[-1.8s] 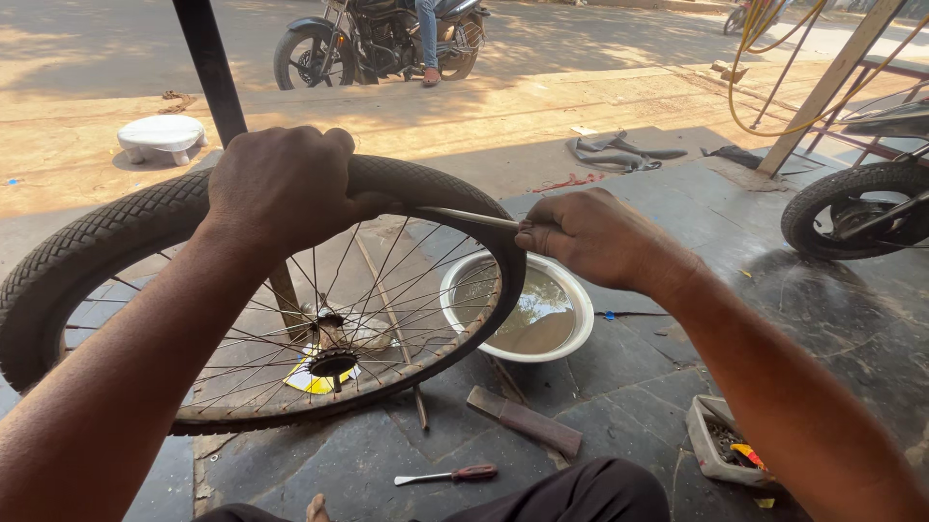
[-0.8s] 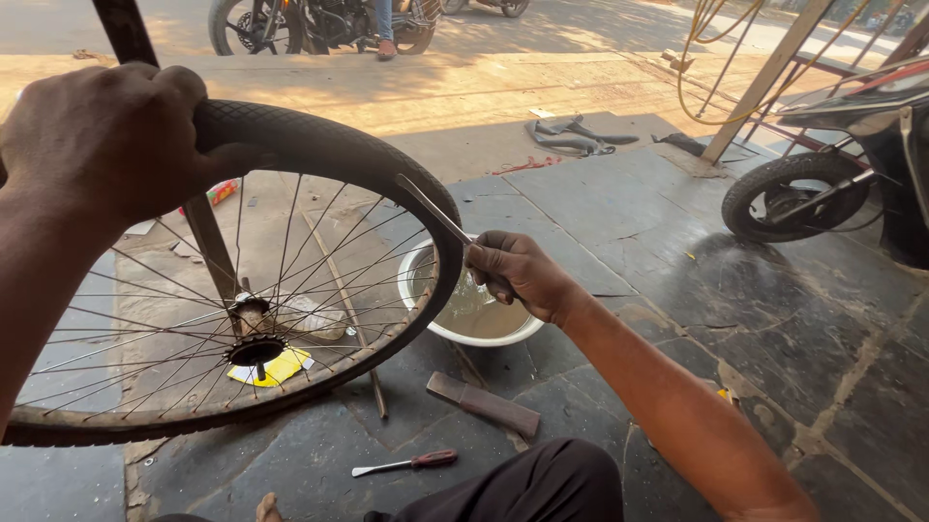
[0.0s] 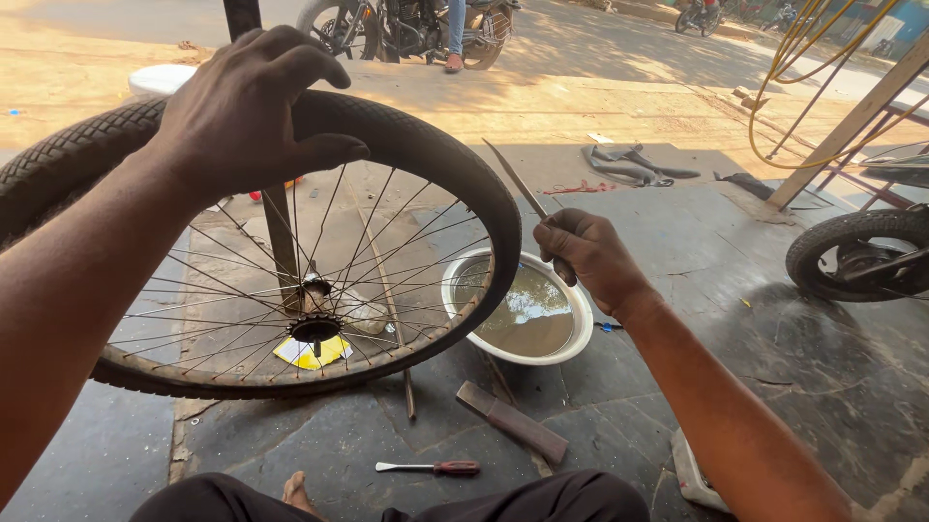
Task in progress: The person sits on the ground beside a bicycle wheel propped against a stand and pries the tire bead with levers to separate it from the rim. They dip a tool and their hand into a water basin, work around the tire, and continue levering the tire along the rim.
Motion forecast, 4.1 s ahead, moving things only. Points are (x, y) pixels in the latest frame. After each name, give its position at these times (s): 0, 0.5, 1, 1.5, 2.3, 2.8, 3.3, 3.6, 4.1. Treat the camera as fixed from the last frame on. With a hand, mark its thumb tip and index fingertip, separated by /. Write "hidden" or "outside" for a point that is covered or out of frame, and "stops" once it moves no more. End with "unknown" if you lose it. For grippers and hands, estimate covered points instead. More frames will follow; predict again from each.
bicycle wheel with black tire: (261, 249) (265, 254) (258, 261) (257, 259) (243, 243) (245, 232) (252, 236) (253, 238) (266, 237)
large screwdriver with dark brown handle: (534, 207) (531, 190) (529, 149) (566, 168) (529, 355) (565, 212) (524, 163) (517, 138) (431, 225)
left hand: (354, 156)/(332, 76) (339, 161)/(313, 83) (342, 79)/(277, 62) (362, 48)/(304, 50) (279, 96)/(221, 74) (314, 115)/(244, 74) (370, 137)/(304, 94) (358, 146)/(302, 116) (419, 153)/(350, 92)
right hand: (541, 229)/(539, 238) (535, 211)/(534, 226) (537, 164)/(534, 178) (562, 173)/(556, 189) (525, 351)/(531, 342) (587, 245)/(571, 216) (547, 171)/(520, 162) (548, 138)/(513, 135) (410, 257)/(444, 213)

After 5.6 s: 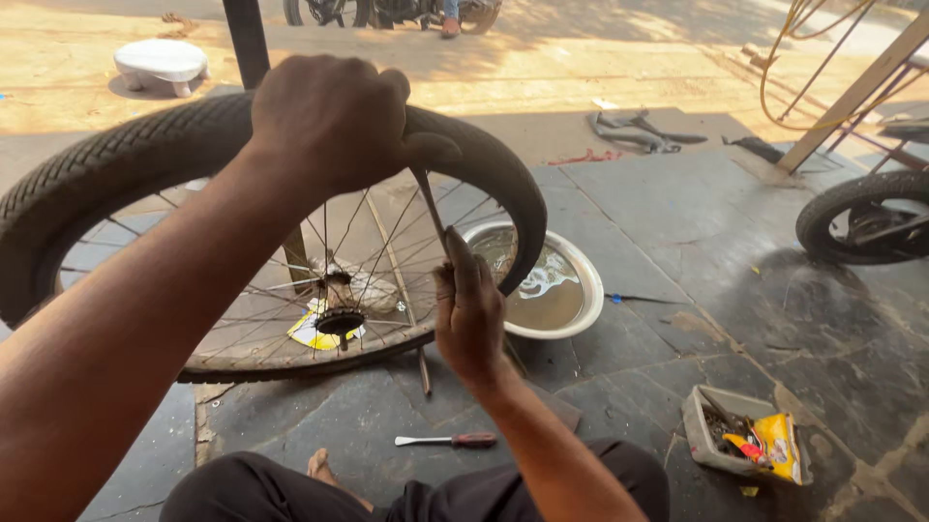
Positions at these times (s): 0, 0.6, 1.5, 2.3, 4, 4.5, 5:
bicycle wheel with black tire: (290, 246) (254, 227) (138, 261) (186, 266) hidden hidden hidden
large screwdriver with dark brown handle: (441, 232) (547, 259) (411, 180) (407, 179) hidden hidden hidden
left hand: (453, 153)/(373, 114) (388, 134)/(304, 84) (310, 164)/(238, 146) (328, 158)/(251, 142) unknown
right hand: (439, 268)/(448, 228) (554, 291)/(549, 275) (422, 194)/(410, 175) (408, 195)/(406, 175) (537, 396)/(543, 392) (481, 454)/(486, 431) (464, 453)/(457, 451)

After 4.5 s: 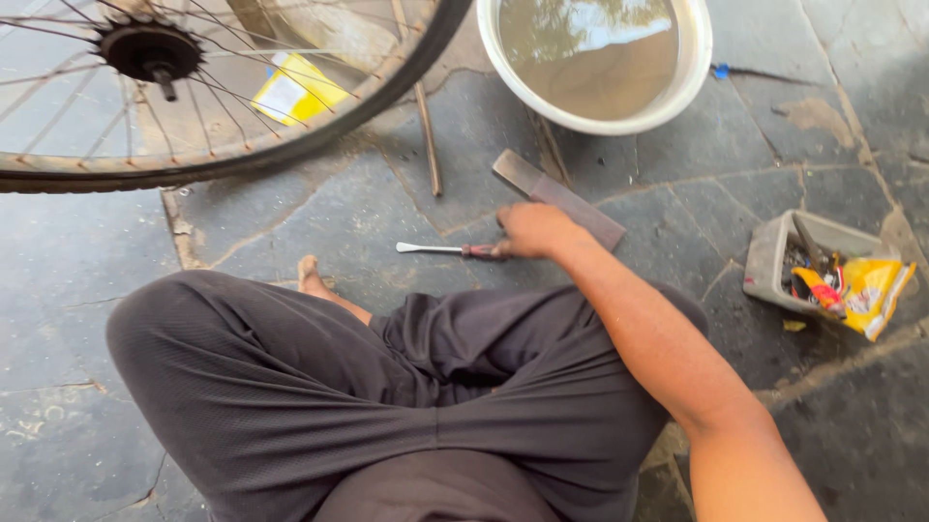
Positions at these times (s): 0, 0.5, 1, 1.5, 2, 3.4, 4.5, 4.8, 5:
small screwdriver with red handle: (457, 251) (465, 250) (496, 233) (507, 228) (610, 71) hidden hidden hidden hidden
right hand: (500, 253)/(509, 229) (481, 250)/(474, 248) (500, 229)/(508, 224) (507, 220)/(514, 207) (585, 73)/(574, 85) unknown

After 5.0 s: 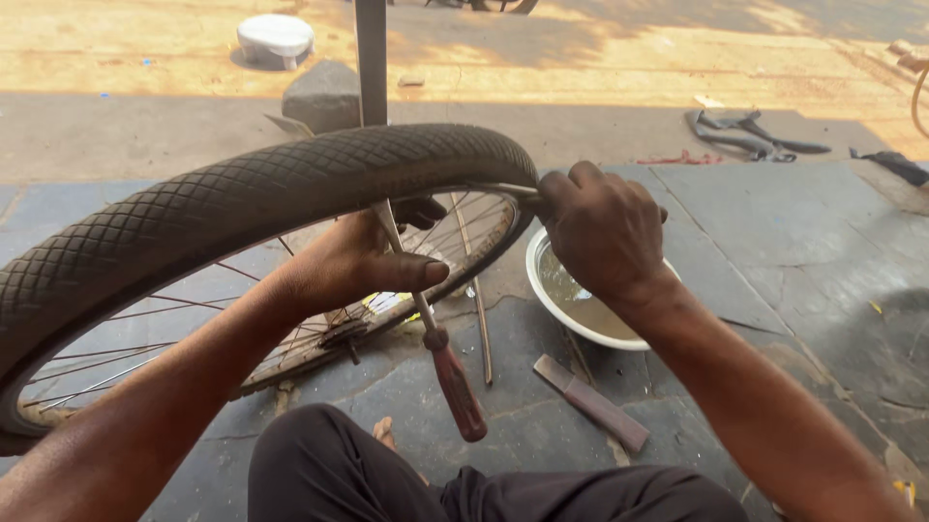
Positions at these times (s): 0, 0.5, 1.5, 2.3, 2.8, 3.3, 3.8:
bicycle wheel with black tire: (269, 283) (277, 274) (375, 238) (386, 247) (393, 266) (398, 284) (370, 268)
large screwdriver with dark brown handle: (544, 196) (526, 201) (519, 182) (670, 177) (683, 193) (660, 172) (629, 184)
small screwdriver with red handle: (433, 328) (434, 264) (435, 202) (472, 212) (492, 243) (510, 292) (478, 251)
left hand: (443, 274)/(437, 185) (441, 220)/(436, 173) (447, 175)/(471, 157) (485, 192)/(511, 175) (515, 218)/(524, 209) (538, 279)/(528, 248) (512, 227)/(499, 221)
right hand: (517, 197)/(549, 192) (511, 195)/(528, 205) (502, 191)/(508, 189) (669, 206)/(673, 183) (684, 214)/(697, 202) (678, 178)/(692, 160) (611, 195)/(637, 195)

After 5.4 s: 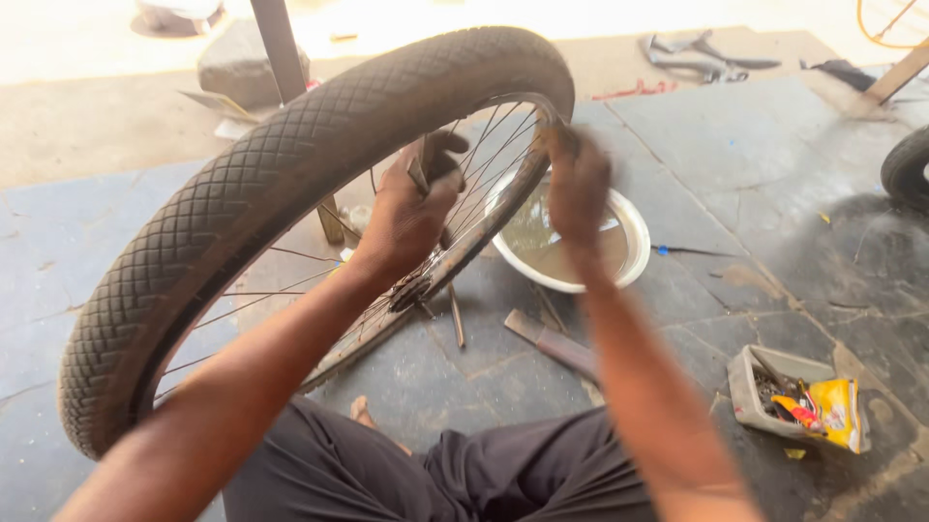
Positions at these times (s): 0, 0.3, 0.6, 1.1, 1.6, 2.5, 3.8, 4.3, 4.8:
bicycle wheel with black tire: (319, 246) (299, 254) (294, 248) (362, 204) (300, 237) (184, 281) (227, 239) (223, 252) (300, 263)
large screwdriver with dark brown handle: (556, 133) (483, 219) (555, 111) (571, 55) (545, 46) (481, 61) (402, 208) (417, 133) (448, 108)
small screwdriver with red handle: (430, 200) (401, 208) (399, 205) (404, 304) (408, 384) stops
left hand: (457, 167)/(460, 140) (420, 169)/(431, 144) (419, 171)/(426, 151) (467, 305)/(463, 261) (404, 63)/outside (238, 14)/(212, 104) (173, 9)/outside (187, 90)/(112, 59) (329, 140)/(257, 116)
right hand: (535, 144)/(548, 156) (492, 211)/(474, 226) (550, 122)/(566, 137) (562, 72)/(556, 58) (524, 66)/(557, 65) (380, 80)/(435, 75) (391, 209)/(399, 222) (411, 146)/(421, 131) (445, 123)/(481, 104)

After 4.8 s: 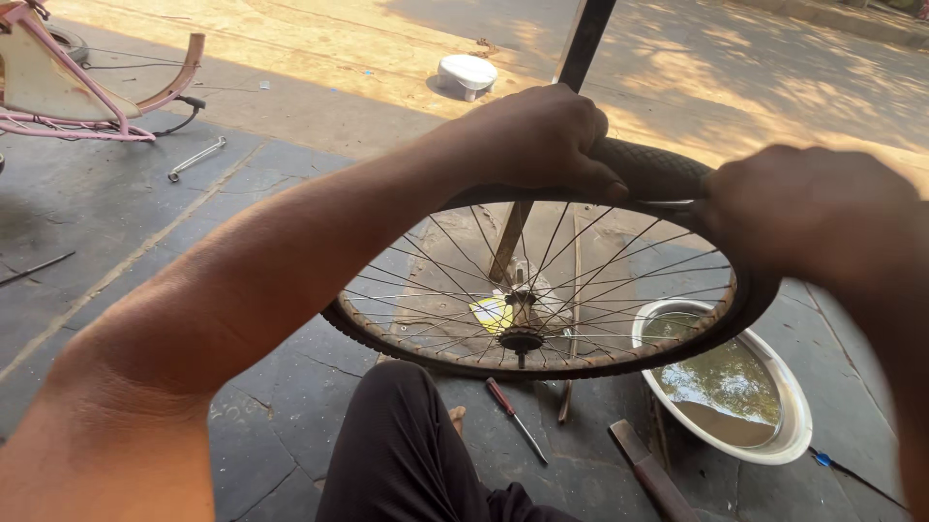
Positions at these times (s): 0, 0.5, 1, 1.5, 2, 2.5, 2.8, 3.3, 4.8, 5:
bicycle wheel with black tire: (537, 264) (551, 247) (561, 248) (550, 242) (547, 244) (538, 241) (553, 238) (553, 246) (575, 246) (558, 249)
large screwdriver with dark brown handle: (704, 206) (691, 220) (752, 159) (807, 121) (801, 130) (769, 113) (807, 120) (833, 146) (829, 122) (846, 121)
small screwdriver with red handle: (515, 419) (515, 419) (515, 419) (515, 419) (513, 421) (630, 449) (589, 509) (611, 342) (607, 222) (603, 232)
left hand: (609, 194)/(564, 164) (601, 170)/(565, 110) (610, 170)/(564, 132) (600, 144)/(556, 108) (615, 147)/(567, 108) (538, 147)/(502, 111) (563, 127)/(531, 83) (545, 157)/(502, 131) (586, 191)/(549, 141) (611, 278)/(595, 209)
right hand: (698, 215)/(731, 213) (684, 236)/(695, 226) (711, 195)/(724, 172) (526, 473)/(538, 424) (532, 460)/(529, 444) (650, 410)/(644, 413) (620, 477)/(601, 475) (621, 396)/(619, 353) (591, 244)/(618, 219) (592, 268)/(612, 242)

